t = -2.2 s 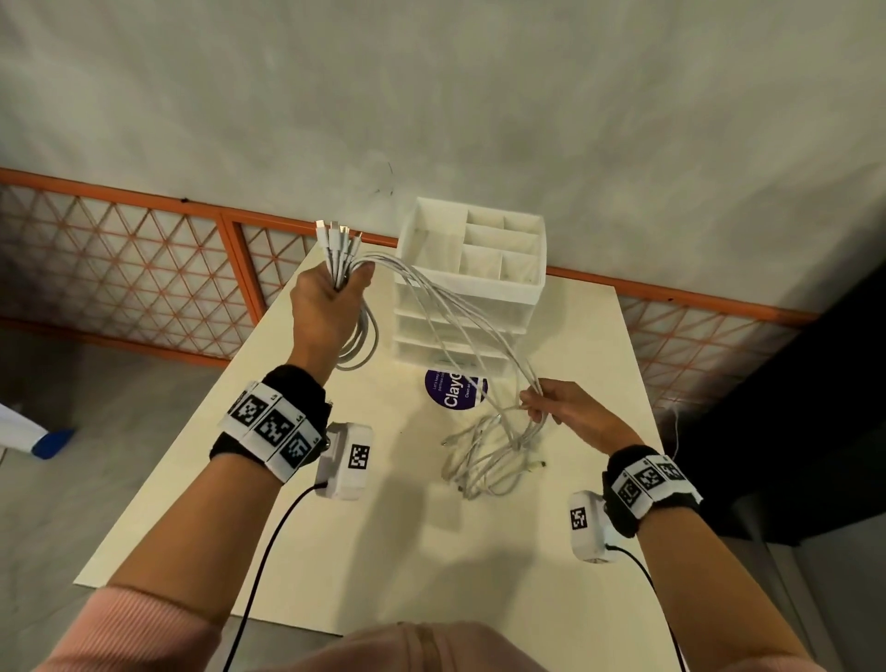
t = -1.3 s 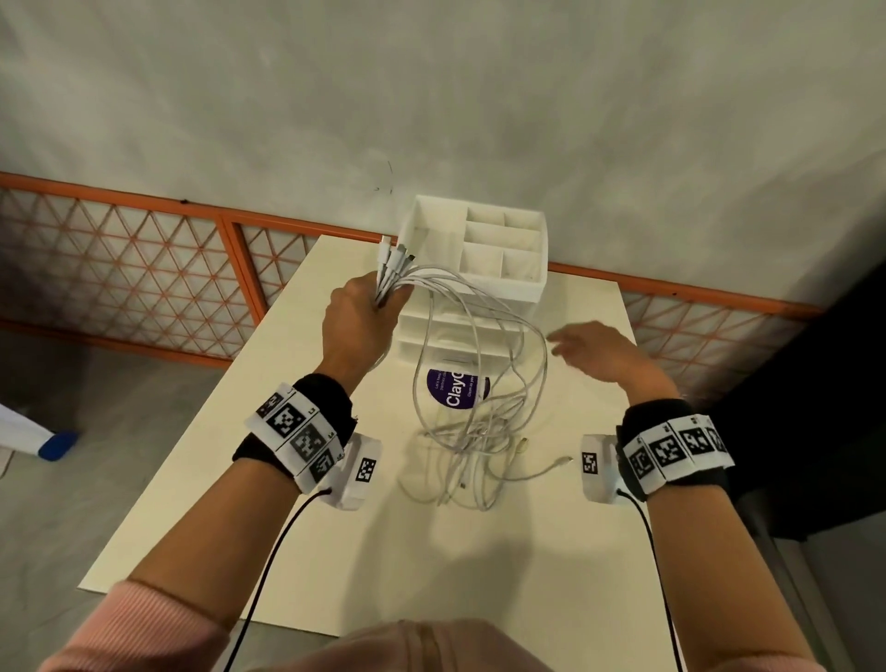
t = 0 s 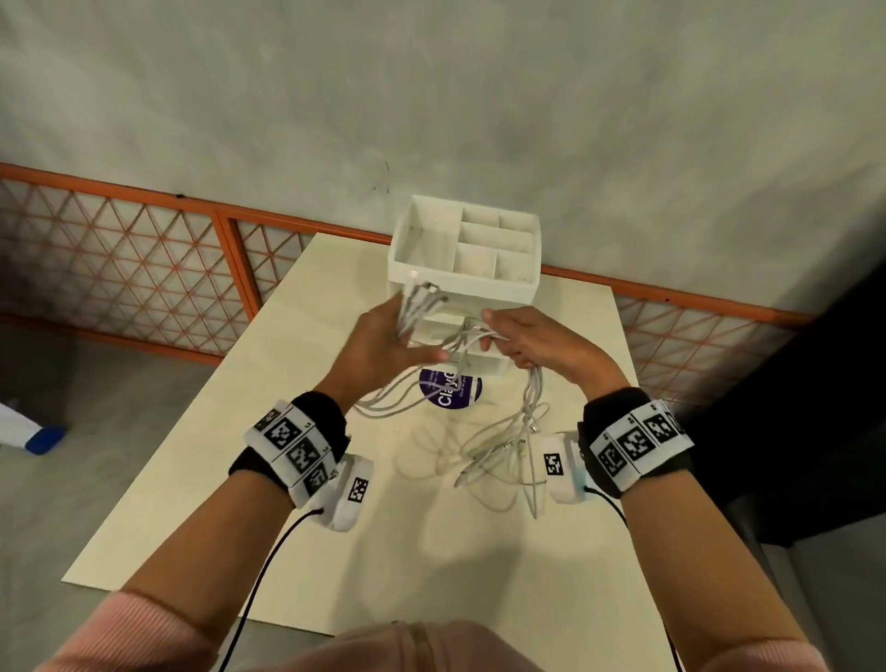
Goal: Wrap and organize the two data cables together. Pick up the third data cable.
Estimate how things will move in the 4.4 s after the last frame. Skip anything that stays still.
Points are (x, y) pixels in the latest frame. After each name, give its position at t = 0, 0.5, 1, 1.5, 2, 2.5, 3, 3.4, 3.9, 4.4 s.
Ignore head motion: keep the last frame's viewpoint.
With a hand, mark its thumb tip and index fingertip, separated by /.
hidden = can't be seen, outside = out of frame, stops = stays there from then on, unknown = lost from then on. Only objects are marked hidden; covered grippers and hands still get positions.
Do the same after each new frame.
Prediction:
bundle of white data cables: (468, 339) (459, 298) (447, 278) (451, 283) (452, 262) (465, 373) (433, 383) (435, 365) (447, 368) (447, 370)
left hand: (448, 353)/(432, 313) (433, 259)/(422, 277) (394, 229)/(389, 254) (398, 225)/(397, 237) (402, 215)/(398, 230) (458, 334)/(447, 326) (456, 267)/(431, 304) (386, 272)/(385, 302) (405, 348)/(413, 353) (436, 312)/(441, 374)
right hand: (484, 306)/(483, 347) (482, 376)/(496, 392) (530, 408)/(512, 390) (540, 416)/(535, 416) (547, 442)/(536, 444) (572, 439)/(557, 406) (436, 337)/(420, 376) (414, 366)/(441, 395) (437, 315)/(459, 355) (465, 298)/(481, 340)

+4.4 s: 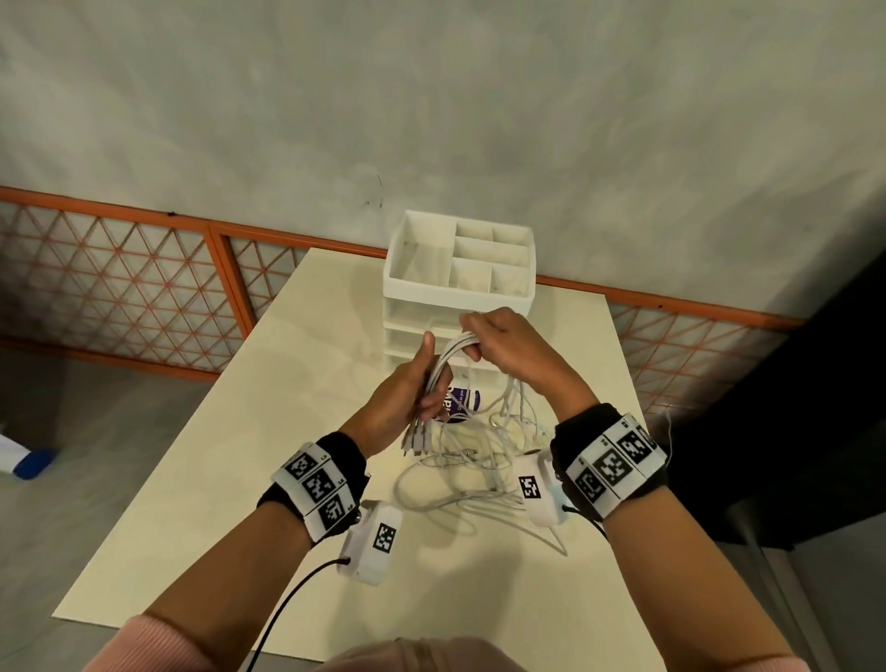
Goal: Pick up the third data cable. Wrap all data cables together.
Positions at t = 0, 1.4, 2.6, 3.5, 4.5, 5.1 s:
bundle of white data cables: (446, 388) (468, 382) (436, 379) (454, 362) (486, 380) (482, 345)
left hand: (433, 330)/(440, 392) (478, 354)/(486, 379) (384, 290)/(404, 310) (465, 320)/(479, 348) (491, 332)/(490, 400) (470, 355)/(451, 387)
right hand: (462, 316)/(479, 357) (462, 324)/(448, 358) (474, 387)/(471, 430) (462, 370)/(476, 333) (479, 316)/(495, 295) (512, 302)/(538, 358)

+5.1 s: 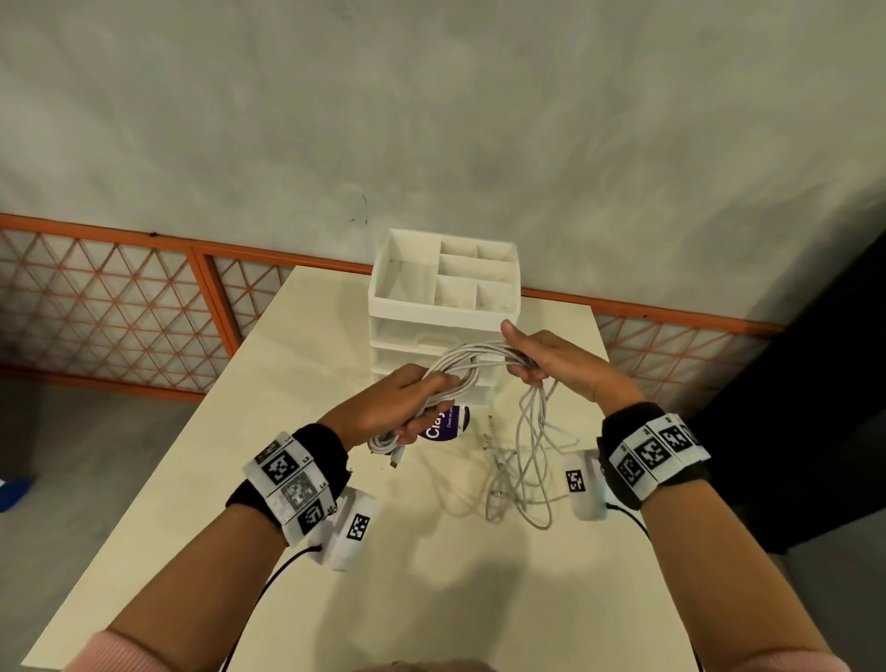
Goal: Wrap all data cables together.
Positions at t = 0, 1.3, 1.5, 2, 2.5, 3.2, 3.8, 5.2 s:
bundle of white data cables: (468, 366) (466, 373) (466, 378) (452, 371) (402, 367) (395, 389) (440, 374) (451, 389)
left hand: (456, 377)/(438, 410) (491, 363)/(484, 386) (493, 375)/(486, 387) (479, 348)/(484, 376) (396, 327)/(414, 350) (377, 323)/(376, 341) (464, 341)/(478, 370) (465, 359)/(462, 402)
right hand: (497, 321)/(525, 377) (476, 305)/(473, 334) (466, 307)/(461, 344) (488, 328)/(430, 376) (445, 387)/(421, 365) (479, 432)/(462, 416) (455, 379)/(471, 350) (508, 319)/(503, 341)

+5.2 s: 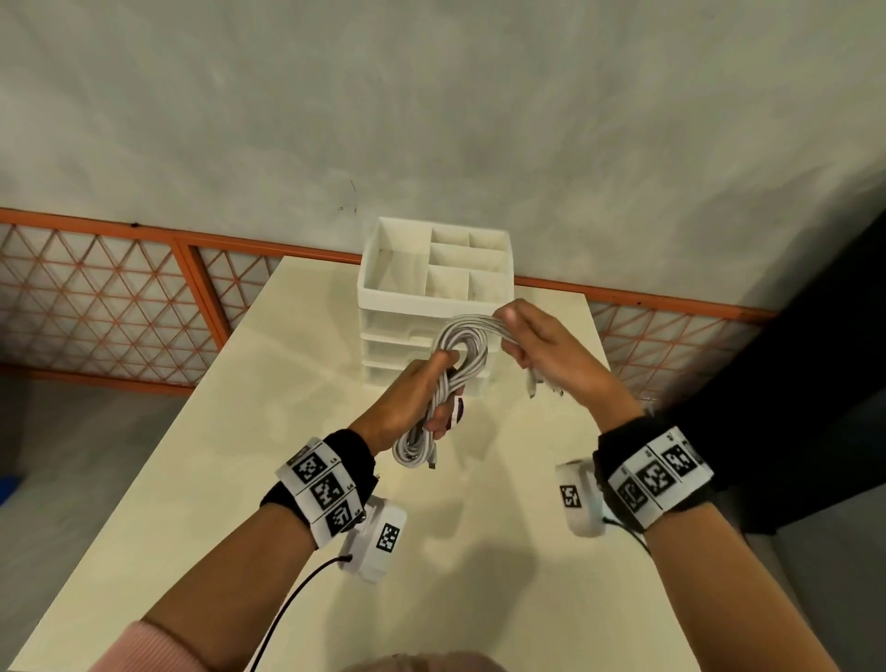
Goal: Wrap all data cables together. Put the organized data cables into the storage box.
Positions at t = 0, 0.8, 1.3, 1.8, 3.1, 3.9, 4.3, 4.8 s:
bundle of white data cables: (443, 384) (443, 393) (442, 384) (455, 397) (455, 404) (479, 367) (424, 370) (428, 373)
clear plastic drawer: (413, 353) (413, 353) (413, 353) (413, 353) (436, 330) (420, 356) (409, 371) (404, 370)
left hand: (457, 353)/(454, 396) (470, 358)/(494, 358) (459, 349)/(479, 373) (485, 374)/(483, 392) (453, 354)/(443, 367) (399, 369)/(430, 382) (394, 391)/(427, 400) (395, 390)/(429, 396)
right hand: (500, 310)/(495, 334) (465, 366)/(463, 329) (462, 352)/(477, 336) (432, 436)/(426, 417) (453, 430)/(463, 431) (482, 393)/(475, 381) (431, 387)/(430, 383) (435, 388)/(438, 387)

